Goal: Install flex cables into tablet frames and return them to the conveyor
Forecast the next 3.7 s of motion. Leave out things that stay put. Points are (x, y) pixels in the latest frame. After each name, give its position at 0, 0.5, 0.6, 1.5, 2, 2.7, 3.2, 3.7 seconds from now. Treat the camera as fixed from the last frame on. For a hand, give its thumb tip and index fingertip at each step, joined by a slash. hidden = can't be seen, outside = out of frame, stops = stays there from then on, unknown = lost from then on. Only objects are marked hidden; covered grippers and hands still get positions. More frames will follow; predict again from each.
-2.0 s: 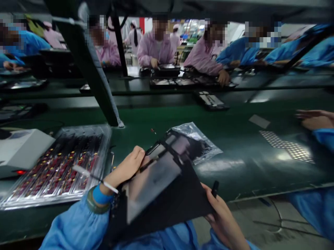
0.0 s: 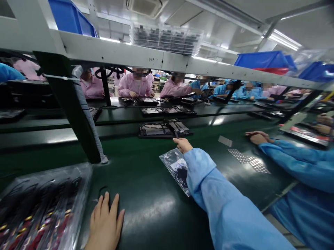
black tweezers: hidden (141, 175) (127, 184) (115, 181) (116, 180) (99, 181) (98, 178) (134, 161)
thin flex cable: hidden hidden hidden hidden hidden (104, 199) (101, 201) (123, 180)
left hand: (117, 209)/(115, 196) (117, 207)/(121, 191) (116, 208)/(121, 191) (123, 221)/(112, 204) (115, 207)/(105, 195) (112, 219)/(110, 200) (111, 216)/(107, 198) (112, 209)/(102, 198)

